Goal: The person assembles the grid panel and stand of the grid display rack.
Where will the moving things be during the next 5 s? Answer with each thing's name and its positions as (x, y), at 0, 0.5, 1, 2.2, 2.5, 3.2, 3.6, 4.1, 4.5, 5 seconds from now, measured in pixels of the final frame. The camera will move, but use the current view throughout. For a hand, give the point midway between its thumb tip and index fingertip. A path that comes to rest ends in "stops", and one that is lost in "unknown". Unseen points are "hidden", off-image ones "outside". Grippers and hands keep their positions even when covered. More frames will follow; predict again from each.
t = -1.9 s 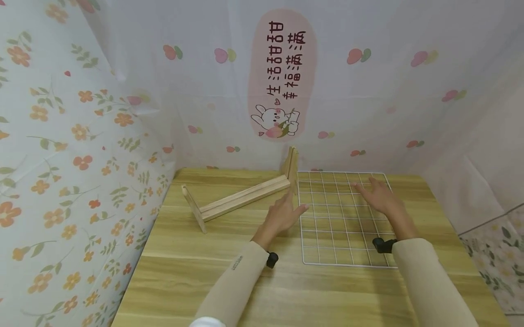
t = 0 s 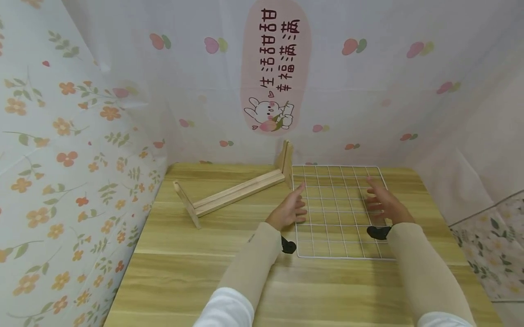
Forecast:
white wire grid panel: (344, 209) (344, 209) (343, 209) (347, 205) (347, 204) (351, 201) (353, 197) (355, 194) (356, 192) (356, 189)
left hand: (306, 192) (306, 193) (304, 191) (306, 187) (305, 187) (305, 187) (310, 185) (310, 182) stops
right hand: (372, 186) (371, 185) (370, 186) (375, 182) (375, 180) (382, 179) (386, 178) (386, 179) (386, 177) (383, 175)

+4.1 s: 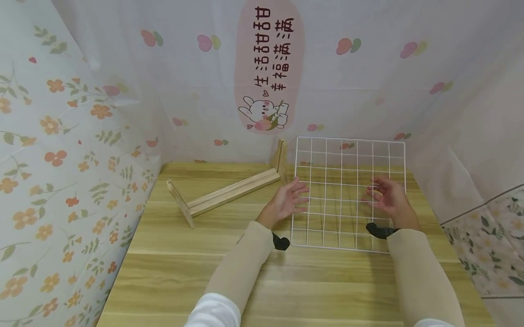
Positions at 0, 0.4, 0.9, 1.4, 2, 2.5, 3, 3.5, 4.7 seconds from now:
white wire grid panel: (350, 193) (350, 192) (350, 188) (351, 186) (352, 180) (353, 175) (353, 173) (352, 172) (348, 170)
left hand: (305, 181) (304, 179) (304, 177) (303, 176) (303, 173) (301, 171) (299, 171) (297, 169) (292, 169)
right hand: (380, 178) (380, 177) (377, 175) (378, 174) (380, 169) (380, 166) (377, 169) (375, 169) (371, 169)

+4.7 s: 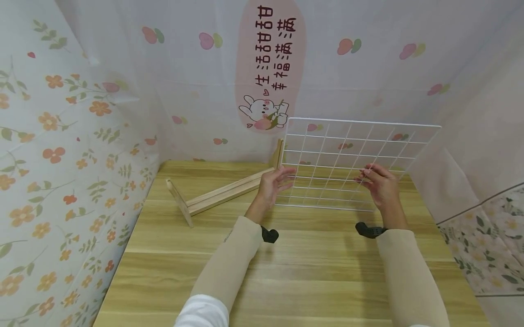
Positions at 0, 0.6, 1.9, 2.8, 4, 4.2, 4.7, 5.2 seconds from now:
left hand: (292, 169) (283, 172) (251, 169) (216, 176) (190, 177) (182, 175) (168, 176) (169, 181)

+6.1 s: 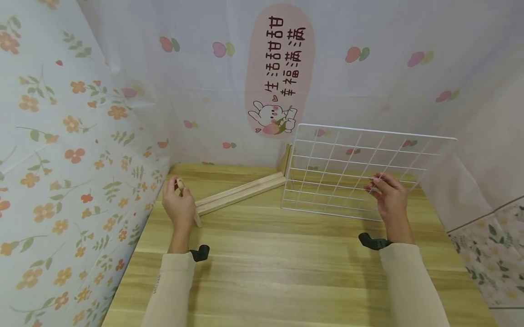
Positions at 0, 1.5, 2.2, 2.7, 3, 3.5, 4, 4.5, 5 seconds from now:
white wire grid panel: (356, 178) (363, 156) (361, 148) (359, 144) (356, 140) (351, 136) (346, 133) (337, 132) (330, 132)
wooden stand: (241, 193) (252, 190) (261, 189) (266, 189) (270, 188) (274, 189) (277, 188) stops
left hand: (184, 182) (196, 172) (208, 166) (213, 163) (218, 162) (223, 161) (227, 158) stops
right hand: (379, 177) (386, 155) (384, 146) (382, 140) (380, 136) (376, 133) (372, 130) (363, 129) (358, 127)

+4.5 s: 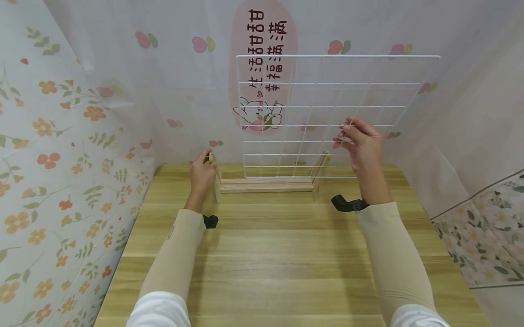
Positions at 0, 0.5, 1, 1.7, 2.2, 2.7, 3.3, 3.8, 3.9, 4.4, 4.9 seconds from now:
white wire grid panel: (323, 127) (315, 127) (310, 124) (295, 121) (290, 118) (288, 119) (283, 114) (282, 113) (282, 114) (277, 109) (276, 102)
left hand: (214, 156) (216, 155) (213, 145) (220, 114) (218, 113) (215, 113) (209, 111) (206, 109) (205, 109) (199, 105) (197, 98)
right hand: (347, 123) (342, 122) (338, 118) (323, 115) (320, 113) (318, 112) (351, 105) (366, 96) (363, 97) (361, 93) (366, 84)

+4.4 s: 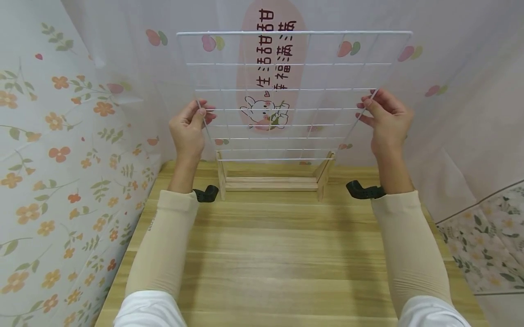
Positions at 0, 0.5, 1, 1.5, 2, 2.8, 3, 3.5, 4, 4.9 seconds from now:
white wire grid panel: (285, 109) (284, 102) (285, 106) (288, 108) (288, 110) (288, 109) (288, 110) (286, 113) (282, 120) (281, 130)
left hand: (208, 103) (206, 97) (210, 100) (212, 101) (214, 101) (216, 100) (216, 100) (218, 104) (217, 113) (220, 122)
right hand: (370, 94) (375, 86) (370, 92) (370, 97) (371, 99) (368, 98) (367, 98) (362, 102) (354, 109) (349, 121)

